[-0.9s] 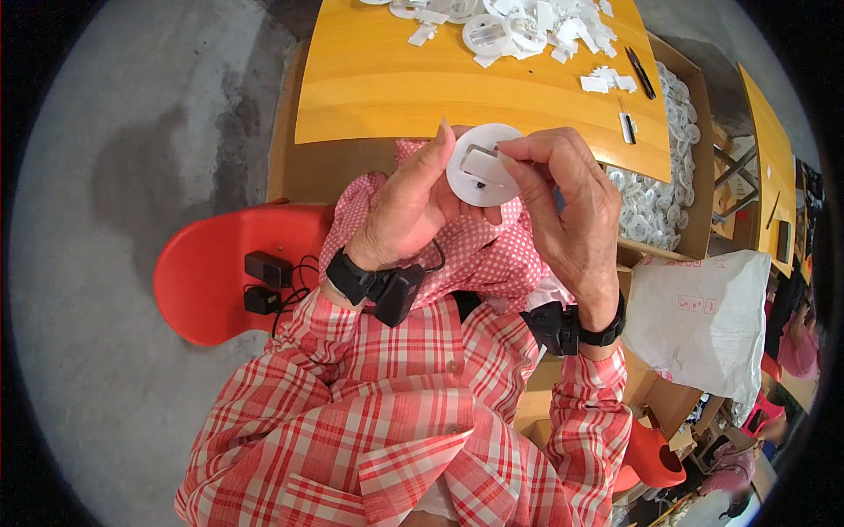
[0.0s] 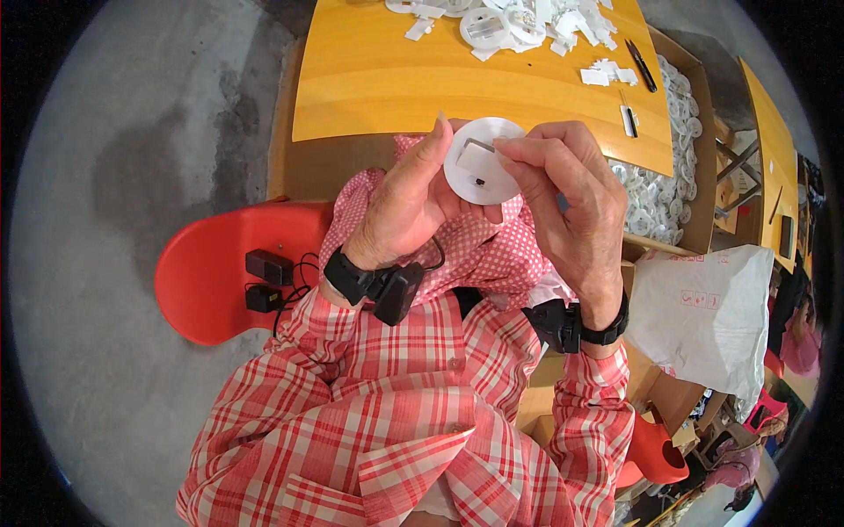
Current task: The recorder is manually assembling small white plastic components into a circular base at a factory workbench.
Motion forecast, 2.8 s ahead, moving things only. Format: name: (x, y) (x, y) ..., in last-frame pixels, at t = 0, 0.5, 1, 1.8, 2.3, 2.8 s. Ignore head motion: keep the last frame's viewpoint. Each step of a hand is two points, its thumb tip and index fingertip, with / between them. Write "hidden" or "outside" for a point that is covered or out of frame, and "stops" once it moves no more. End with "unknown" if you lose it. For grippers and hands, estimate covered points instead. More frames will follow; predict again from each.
round white plastic base: (484, 161) (486, 169) (491, 173) (494, 176) (497, 191) (491, 175)
small white rectangular plastic cover: (480, 158) (476, 164) (485, 171) (490, 174) (498, 191) (495, 176)
left hand: (425, 116)/(495, 133) (470, 146)/(501, 137) (499, 181)/(504, 138) (496, 172)/(502, 148) (504, 181)/(492, 155) (477, 145)/(492, 156)
right hand: (519, 168)/(513, 148) (519, 187)/(505, 149) (523, 192)/(529, 170) (506, 199)/(526, 171) (502, 216)/(525, 188) (511, 191)/(517, 173)

